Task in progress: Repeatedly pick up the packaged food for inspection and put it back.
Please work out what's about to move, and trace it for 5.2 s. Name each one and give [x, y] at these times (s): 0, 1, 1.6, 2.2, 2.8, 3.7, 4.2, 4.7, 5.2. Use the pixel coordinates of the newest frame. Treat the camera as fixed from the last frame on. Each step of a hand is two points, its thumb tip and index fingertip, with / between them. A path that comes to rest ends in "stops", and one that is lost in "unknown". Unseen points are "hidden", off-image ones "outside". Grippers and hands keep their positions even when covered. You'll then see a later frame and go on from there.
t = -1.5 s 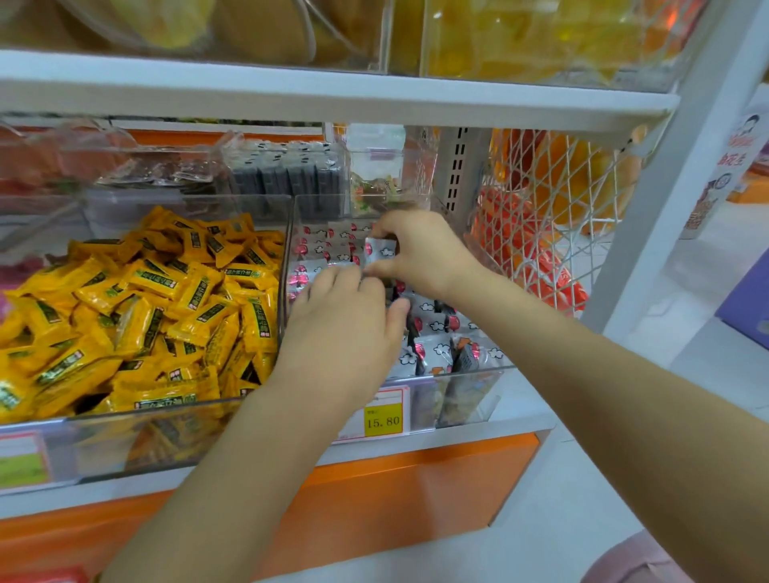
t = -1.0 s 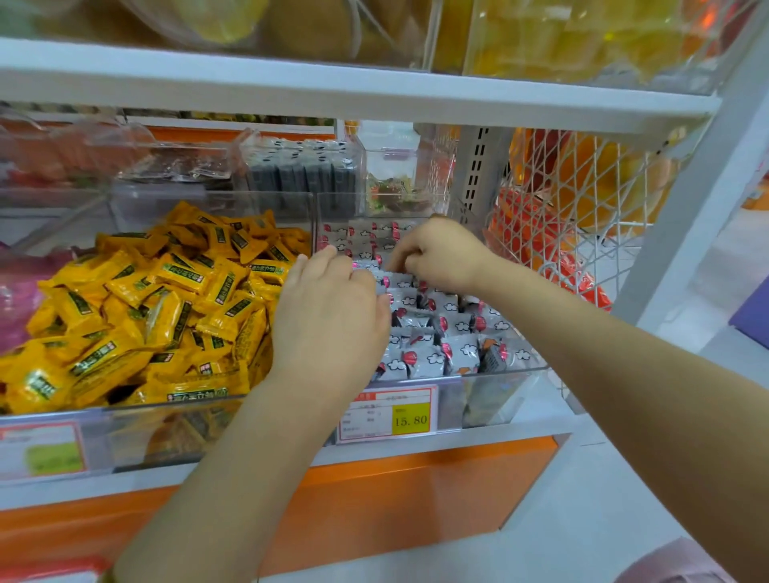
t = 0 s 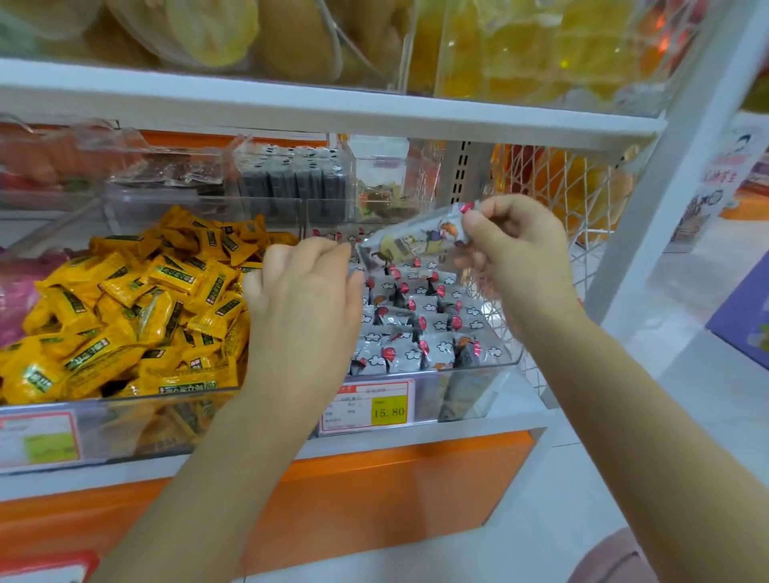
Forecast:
grey cartoon-printed snack packet: [416, 238] [420, 259] [425, 272] [423, 300] [402, 296] [454, 236] [396, 235] [386, 254] hidden
left hand: [354, 263]/[346, 238] [351, 266]/[371, 252] [379, 273]/[384, 252] [394, 309]/[410, 263] [361, 268]/[365, 285] [400, 274]/[378, 274] [405, 291]/[395, 287] [402, 291]/[390, 284] [379, 280]/[361, 257]
right hand: [468, 220]/[474, 221] [475, 263]/[469, 249] [485, 257]/[484, 265] [460, 271]/[466, 288] [432, 291]/[427, 261] [462, 225]/[476, 213] [394, 216]/[405, 199] [372, 255]/[381, 235] [391, 228]/[370, 231]

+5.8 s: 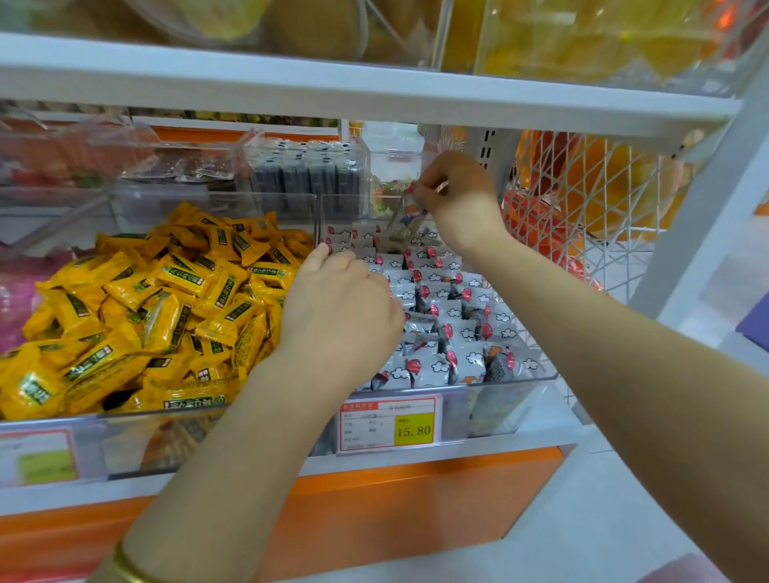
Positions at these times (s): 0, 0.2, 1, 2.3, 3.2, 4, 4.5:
grey cartoon-printed snack packet: [405, 221] [440, 205] [461, 267] [467, 297] [467, 314] [469, 283] [513, 238]
left hand: [400, 283]/[378, 279] [395, 270]/[394, 243] [380, 257]/[406, 266] [430, 284]/[436, 259] [437, 284]/[426, 311] [441, 279]/[435, 272] [421, 255]/[400, 271]
right hand: [422, 187]/[428, 203] [477, 171]/[480, 174] [517, 281]/[510, 261] [510, 279]/[507, 262] [501, 277]/[506, 293] [499, 280]/[483, 266] [517, 230]/[543, 222]

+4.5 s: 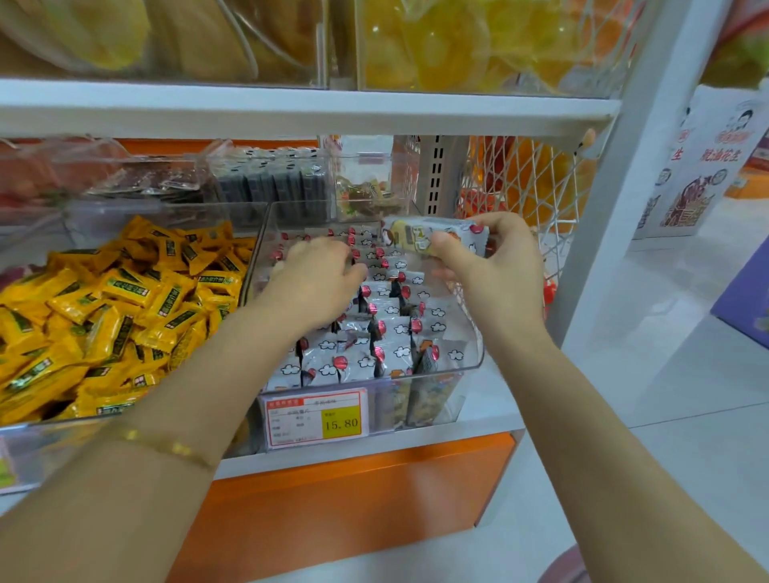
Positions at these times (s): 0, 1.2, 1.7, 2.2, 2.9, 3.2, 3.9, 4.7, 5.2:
grey cartoon-printed snack packet: [435, 237] [341, 246] hidden hidden hidden hidden hidden hidden hidden
grey cartoon-printed snack packet: hidden hidden hidden [334, 233] [397, 266] [385, 265] [387, 266] [389, 261] [387, 260]
left hand: [359, 256]/[343, 272] [371, 282]/[352, 269] [344, 284]/[319, 249] [343, 283]/[320, 261] [325, 265]/[333, 249] [311, 268]/[337, 274] [313, 242]/[335, 261] [331, 269]/[332, 262] [336, 272]/[350, 254]
right hand: [436, 229]/[463, 220] [334, 242]/[331, 220] [357, 220]/[337, 226] [329, 210]/[329, 215] [450, 242]/[449, 254] [438, 259]/[428, 248] [432, 259]/[421, 248] [450, 257]/[429, 244] [442, 268]/[441, 255]

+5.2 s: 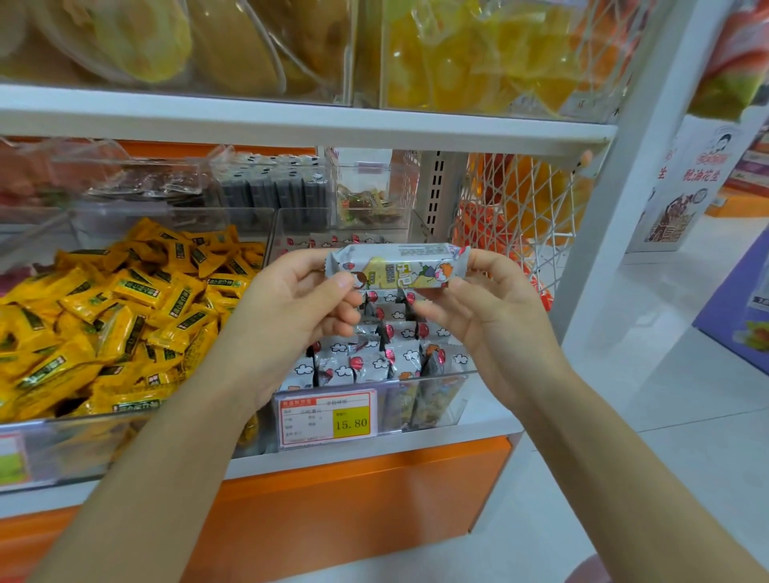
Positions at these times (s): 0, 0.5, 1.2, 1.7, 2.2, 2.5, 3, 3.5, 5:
grey cartoon-printed snack packet: [398, 267] [402, 286] [400, 303] [404, 278] [440, 239] [403, 205] [348, 222] hidden hidden
left hand: [350, 278]/[364, 261] [362, 281]/[362, 254] [371, 273]/[371, 294] [342, 251]/[354, 277] [375, 251]/[343, 234] [377, 262]/[343, 255] [377, 273]/[346, 246] [346, 275]/[314, 263] [337, 262]/[352, 276]
right hand: [449, 276]/[448, 264] [442, 287]/[443, 255] [427, 272]/[432, 297] [423, 274]/[432, 248] [442, 235]/[460, 222] [408, 204]/[419, 190] [345, 224]/[341, 208] [353, 211]/[341, 212] [453, 285]/[444, 272]

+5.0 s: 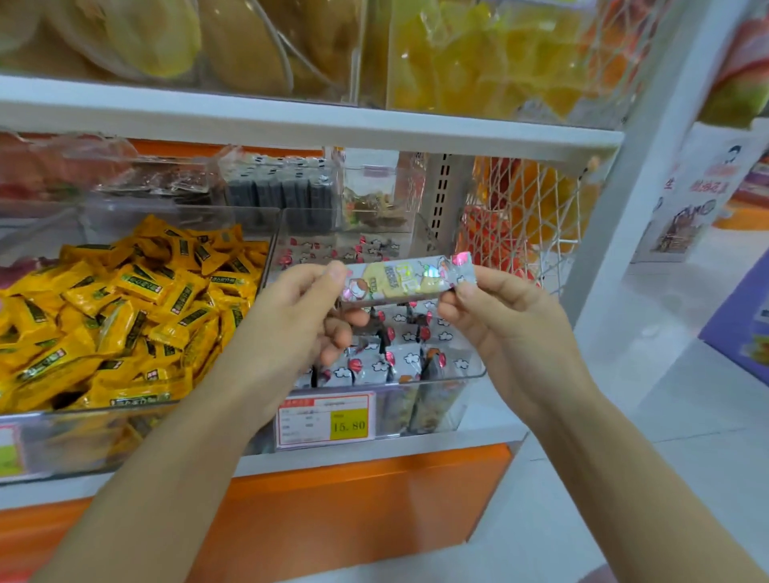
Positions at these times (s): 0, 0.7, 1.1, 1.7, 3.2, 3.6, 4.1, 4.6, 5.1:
grey cartoon-printed snack packet: [406, 280] [408, 281] [401, 287] [395, 307] [390, 225] [355, 213] [348, 239] hidden hidden
grey cartoon-printed snack packet: hidden hidden hidden hidden hidden hidden hidden [404, 371] [408, 356]
left hand: [339, 262]/[354, 277] [349, 303]/[369, 274] [350, 292]/[365, 302] [356, 292]/[366, 263] [387, 296]/[353, 258] [384, 300]/[354, 274] [383, 304]/[355, 275] [380, 331]/[376, 295] [371, 329]/[372, 297]
right hand: [455, 289]/[446, 275] [464, 292]/[460, 273] [458, 298]/[451, 265] [434, 301]/[425, 277] [397, 221]/[409, 205] [362, 196]/[357, 183] [350, 231]/[338, 235] [421, 280]/[401, 281] [401, 328]/[405, 336]

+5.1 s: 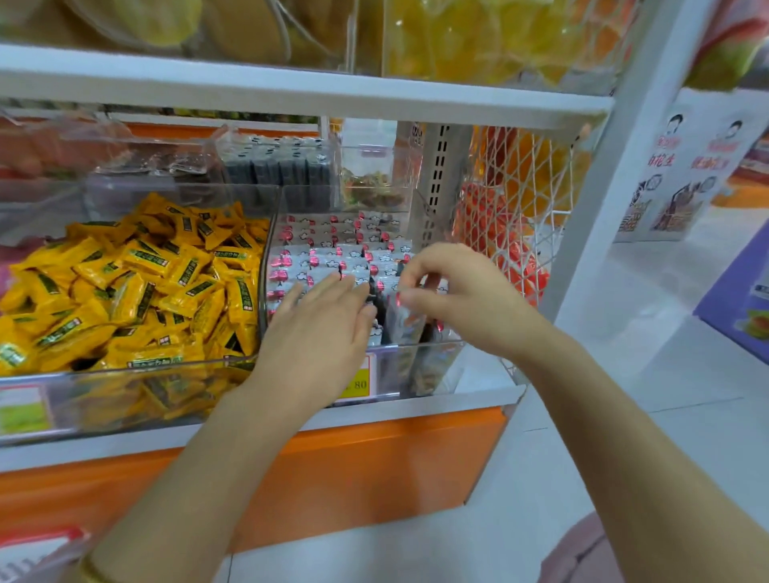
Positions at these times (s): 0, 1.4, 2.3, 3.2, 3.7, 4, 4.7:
grey cartoon-printed snack packet: [406, 320] [396, 246] [401, 274] [392, 250] [431, 286] [405, 326] [405, 341]
left hand: [371, 296]/[371, 267] [345, 260]/[362, 247] [364, 265]/[373, 240] [358, 244]/[367, 235] [380, 315]/[388, 280] [378, 312]/[387, 277] [368, 292]/[382, 263]
right hand: [399, 293]/[403, 300] [459, 228]/[454, 238] [433, 246]/[436, 259] [423, 260]/[428, 212] [431, 271]/[437, 246] [380, 328]/[390, 307] [383, 299]/[387, 292]

